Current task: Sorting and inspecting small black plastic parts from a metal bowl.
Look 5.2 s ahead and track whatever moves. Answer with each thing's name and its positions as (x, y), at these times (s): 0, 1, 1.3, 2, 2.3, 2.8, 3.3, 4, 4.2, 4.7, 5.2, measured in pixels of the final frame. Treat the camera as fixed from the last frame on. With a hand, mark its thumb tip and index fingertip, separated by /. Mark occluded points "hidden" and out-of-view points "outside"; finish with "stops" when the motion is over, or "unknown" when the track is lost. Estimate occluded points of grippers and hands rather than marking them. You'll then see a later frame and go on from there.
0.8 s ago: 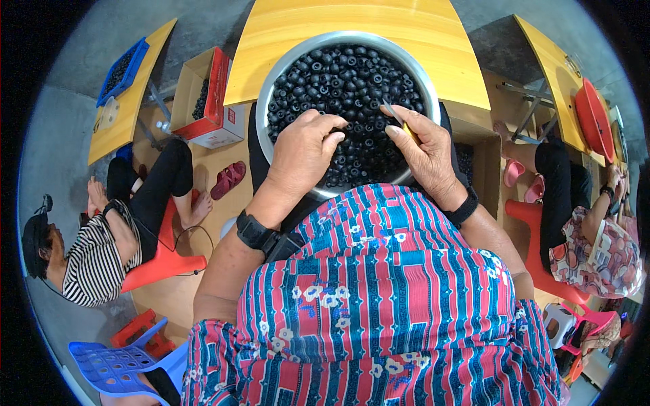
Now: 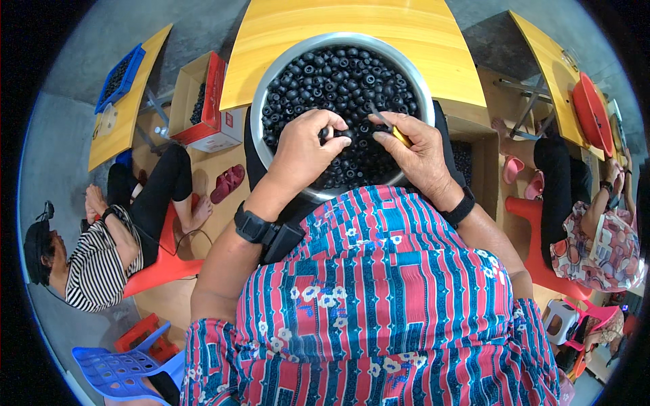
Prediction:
small knife with yellow handle: (391, 128) (392, 139) (385, 143) (373, 150) (373, 151) (373, 149) (374, 149) (380, 139) (375, 148) (369, 159) (373, 151)
small black plastic part: (344, 133) (363, 145) (363, 147) (350, 140) stops
left hand: (342, 140)/(340, 129) (360, 149)/(361, 141) (362, 151)/(364, 145) (342, 138)/(356, 139) (341, 138)/(355, 140) (342, 142)/(358, 139) (344, 140)/(358, 142) (341, 138)/(354, 140) (339, 137)/(354, 140) (342, 140)/(353, 137) (340, 135)/(355, 141)
right hand: (377, 138)/(376, 119) (370, 153)/(371, 136) (368, 158)/(365, 138) (373, 157)/(375, 147) (370, 160)/(374, 148) (370, 159)/(374, 148) (370, 159)/(375, 148) (374, 147)/(372, 137) (367, 158)/(367, 141) (364, 169)/(350, 133) (366, 164)/(375, 147)

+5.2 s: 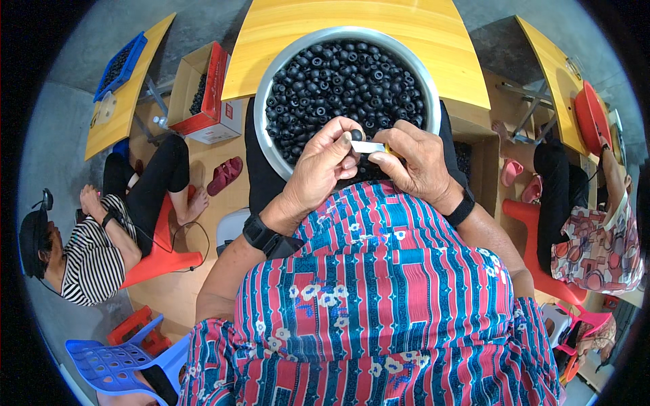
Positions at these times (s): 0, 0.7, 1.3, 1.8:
small black plastic part: (355, 135) (359, 138) (410, 133) hidden
left hand: (347, 130)/(361, 136) (350, 135)/(363, 139) (412, 127)/(409, 135) (510, 148)/(496, 124)
right hand: (371, 160)/(381, 143) (371, 159)/(381, 144) (367, 144)/(377, 142) (383, 149)/(380, 126)

